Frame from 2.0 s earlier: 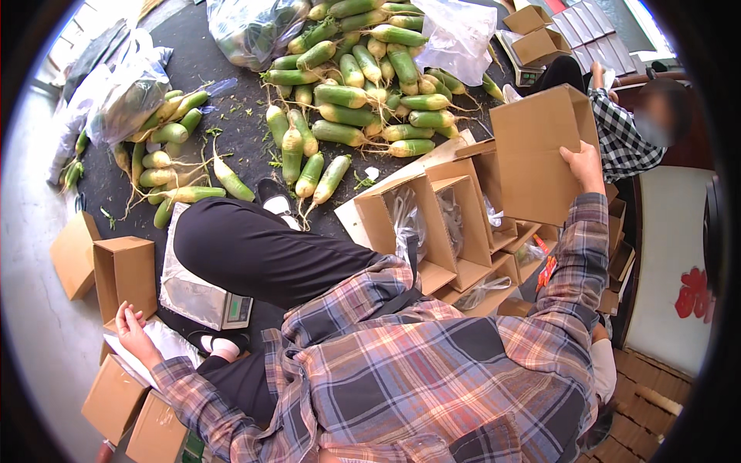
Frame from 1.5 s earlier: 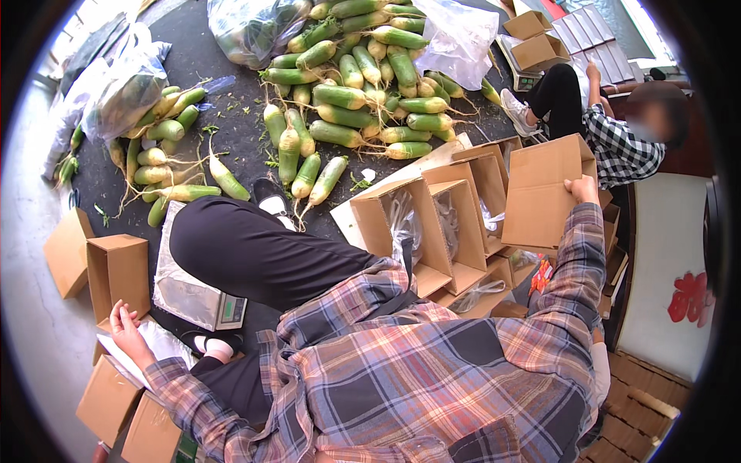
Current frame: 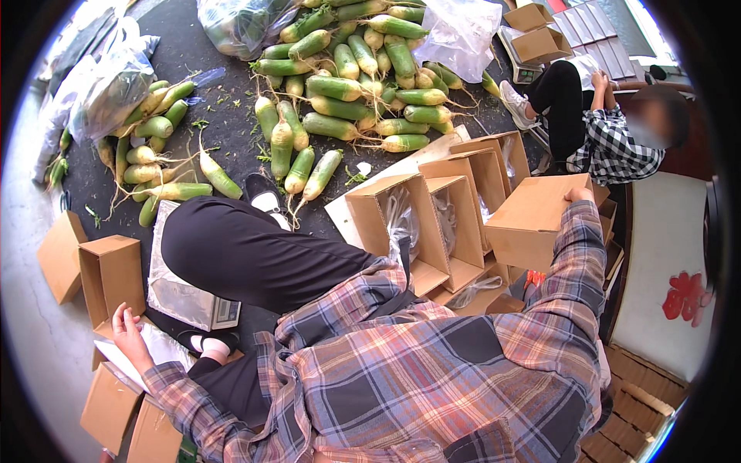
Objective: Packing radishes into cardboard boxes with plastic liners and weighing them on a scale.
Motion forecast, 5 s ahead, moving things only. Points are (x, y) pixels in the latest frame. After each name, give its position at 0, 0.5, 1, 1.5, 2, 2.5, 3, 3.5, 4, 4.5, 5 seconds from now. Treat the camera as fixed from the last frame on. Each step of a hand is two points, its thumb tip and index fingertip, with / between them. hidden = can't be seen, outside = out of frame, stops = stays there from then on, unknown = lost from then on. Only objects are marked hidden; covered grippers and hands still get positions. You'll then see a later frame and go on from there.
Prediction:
open brown cardboard box: (112, 278) (112, 278) (112, 278) (116, 277) (105, 265) (170, 280) (180, 283) (168, 292) (158, 307) stops
clear plastic liner bag: (150, 351) (150, 351) (150, 351) (150, 351) (150, 351) (150, 351) (137, 336) (127, 338) (119, 361) (130, 337) (112, 342)
left hand: (125, 309)/(125, 302) (129, 311)/(127, 304) (133, 312)/(127, 308) (129, 314)/(115, 311) (129, 306)/(128, 309) (131, 330)/(133, 328) (160, 344)/(153, 338) (141, 351)/(142, 349) (140, 380)/(139, 377) (153, 358)/(133, 357) (123, 349)/(128, 336)
right hand: (566, 197)/(569, 198) (572, 185)/(580, 189) (452, 58)/(451, 53) (176, 214)/(167, 207) (142, 243)/(102, 249) (193, 278)/(194, 280) (205, 281)/(205, 281) (194, 311)/(183, 298) (126, 358)/(139, 363) (132, 353)/(137, 362) (108, 282)/(102, 285)

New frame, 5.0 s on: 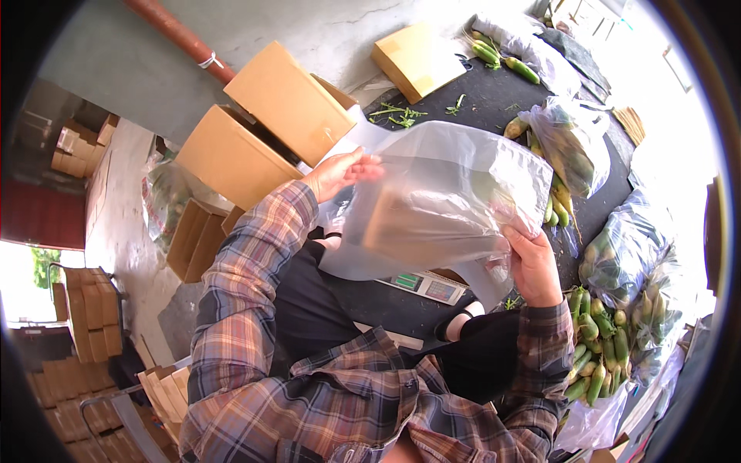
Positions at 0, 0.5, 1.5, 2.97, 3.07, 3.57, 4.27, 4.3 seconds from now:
clear plastic liner bag: (440, 203) (463, 235) (455, 253) (477, 186) (479, 182) (447, 195) (450, 251) (446, 255)
left hand: (364, 155)/(373, 161) (397, 192)/(400, 199) (446, 207)/(434, 224) (342, 153)/(332, 156) (341, 155)/(332, 141) (370, 136)/(375, 121) (268, 195)/(270, 175) (268, 199)/(272, 180)
right hand: (506, 229)/(496, 208) (537, 228)/(533, 217) (439, 229)/(441, 230) (591, 201)/(585, 199) (585, 194)/(571, 197) (487, 228)/(488, 219) (547, 277)/(544, 253) (545, 281)/(541, 257)

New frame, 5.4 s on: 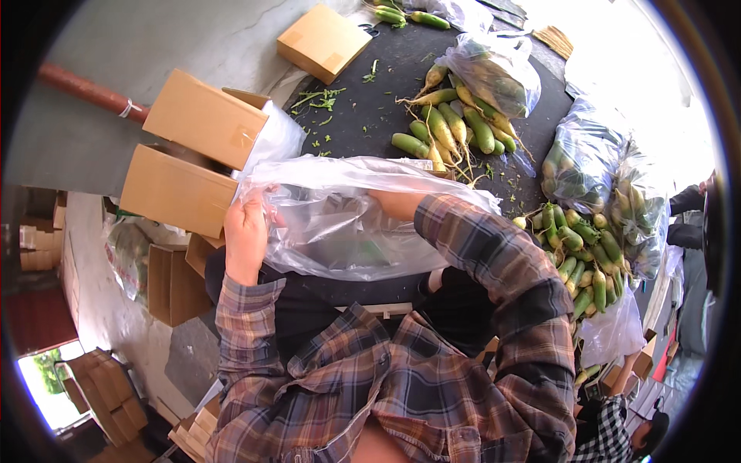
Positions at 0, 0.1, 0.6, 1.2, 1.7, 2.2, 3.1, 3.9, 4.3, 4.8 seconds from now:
open brown cardboard box: (359, 220) (359, 220) (377, 219) (385, 200) (388, 198) (389, 213) (383, 198) stops
clear plastic liner bag: (359, 218) (356, 210) (368, 210) (387, 213) (390, 216) (389, 214) (377, 194) (367, 201) stops
long green radish: (478, 127) (478, 127) (478, 127) (478, 127) (478, 136) (501, 117) (366, 201) (379, 204) stops
left hand: (252, 190)/(273, 190) (260, 170)/(278, 175) (301, 193)/(297, 189) (310, 194)/(305, 171) (312, 193)/(310, 172) (314, 192)/(311, 169) (322, 209)/(312, 157) (315, 178)/(299, 149) (300, 155)/(288, 151) (306, 160)/(307, 170)
right hand: (374, 202)/(367, 188) (371, 216)/(366, 191) (360, 230)/(358, 221) (481, 136)/(492, 135) (475, 142)/(482, 147) (513, 143)/(488, 128) (389, 216)/(375, 192) (412, 188)/(407, 175) (450, 175)/(466, 157) (428, 184)/(462, 157)

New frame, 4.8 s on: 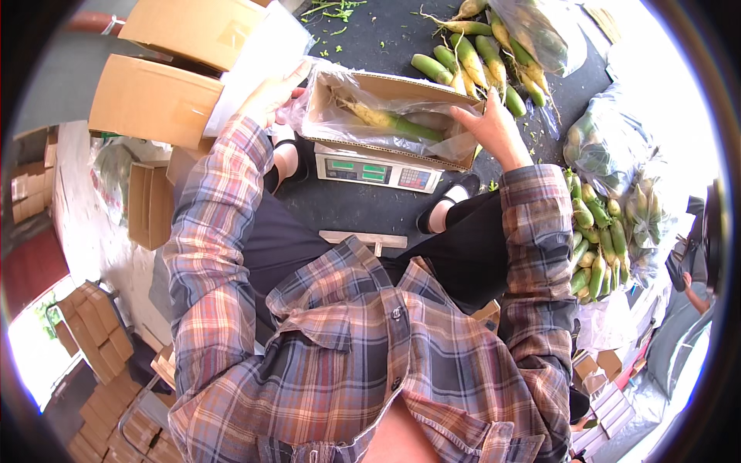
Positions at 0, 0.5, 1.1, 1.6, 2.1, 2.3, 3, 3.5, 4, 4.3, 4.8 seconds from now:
open brown cardboard box: (391, 118) (383, 117) (381, 127) (373, 127) (366, 130) (366, 126) (377, 131) (381, 129) (388, 120) (387, 114) (390, 111)
clear plastic liner bag: (376, 119) (362, 112) (343, 114) (330, 116) (333, 114) (342, 113) (365, 119) (371, 118) (367, 107) (349, 102) (348, 99)
long green radish: (391, 122) (391, 122) (394, 132) (381, 127) (452, 75) (507, 9) (491, 50) stops
thick green radish: (513, 101) (513, 101) (513, 101) (513, 101) (513, 101) (513, 101) (509, 91) (511, 128) (577, 114) (471, 17) (382, 115)
left hand: (309, 61)/(309, 75) (302, 75)/(298, 70) (346, 117)/(356, 102) (343, 134)/(351, 96) (341, 143)/(354, 98) (347, 146)/(363, 103) (352, 147)/(369, 106) (349, 143)/(369, 98) (345, 144)/(364, 99) (344, 145)/(353, 89) (333, 141)/(328, 68)
right hand: (452, 110)/(494, 91) (417, 99)/(419, 93) (347, 123)/(347, 121) (358, 138)/(353, 127) (456, 90)/(451, 57) (536, 16)/(536, 5) (505, 106)/(513, 90) (508, 139)/(511, 142) (570, 165)/(559, 133) (454, 105)/(432, 41) (414, 146)/(395, 111)

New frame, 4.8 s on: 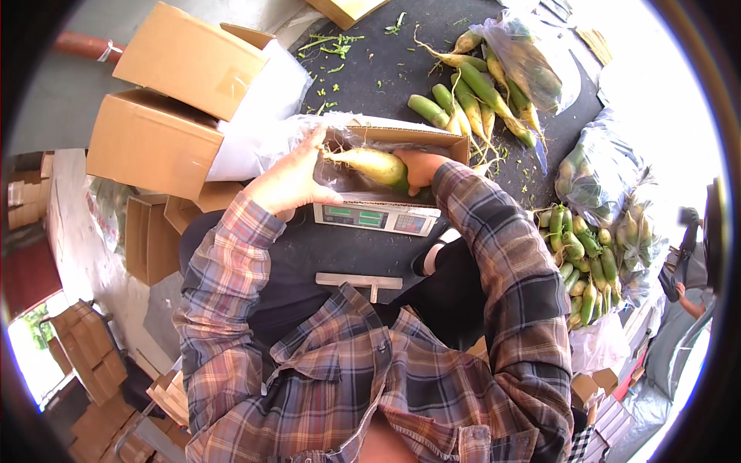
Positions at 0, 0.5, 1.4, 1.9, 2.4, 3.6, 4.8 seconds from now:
clear plastic liner bag: (347, 156) (344, 165) (366, 180) (371, 179) (405, 180) (364, 172) (386, 195)
thick green radish: (380, 167) (379, 174) (386, 177) (386, 177) (393, 177) hidden hidden
left hand: (333, 199)/(328, 122) (342, 193)/(339, 122) (302, 134)/(279, 100) (284, 130)/(282, 148) (326, 151)/(358, 113) (338, 133)/(337, 138) (365, 178)/(372, 184)
right hand: (409, 195)/(391, 159) (414, 202)/(412, 181) (477, 161)/(494, 169) (468, 188)/(468, 193) (503, 168)/(462, 161) (391, 203)/(402, 187) (395, 200)/(398, 186)

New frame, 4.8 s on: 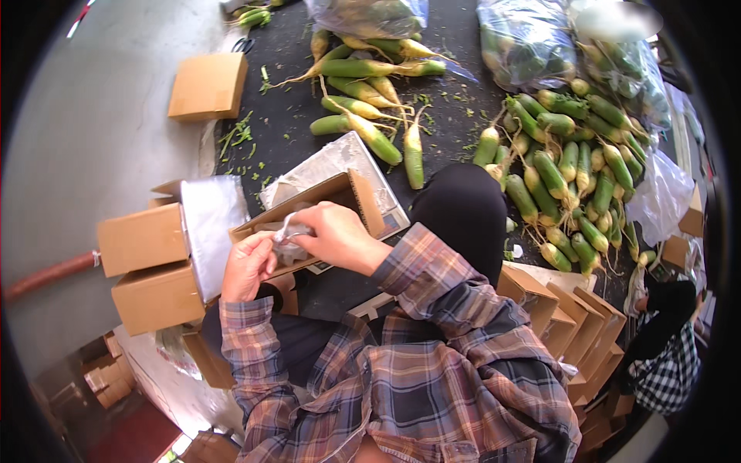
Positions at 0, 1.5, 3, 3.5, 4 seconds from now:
open brown cardboard box: (310, 226) (397, 52) (543, 395) (548, 401) hidden
clear plastic liner bag: (289, 241) (319, 22) hidden (552, 429) hidden
left hand: (270, 239)/(283, 237) (160, 232)/(159, 224) (231, 193)/(235, 180) (248, 206)/(250, 195) (237, 239)/(234, 230)
right hand: (300, 238)/(297, 226) (358, 179)/(357, 160) (543, 439)/(540, 426) (597, 396)/(597, 388) (403, 173)/(391, 164)

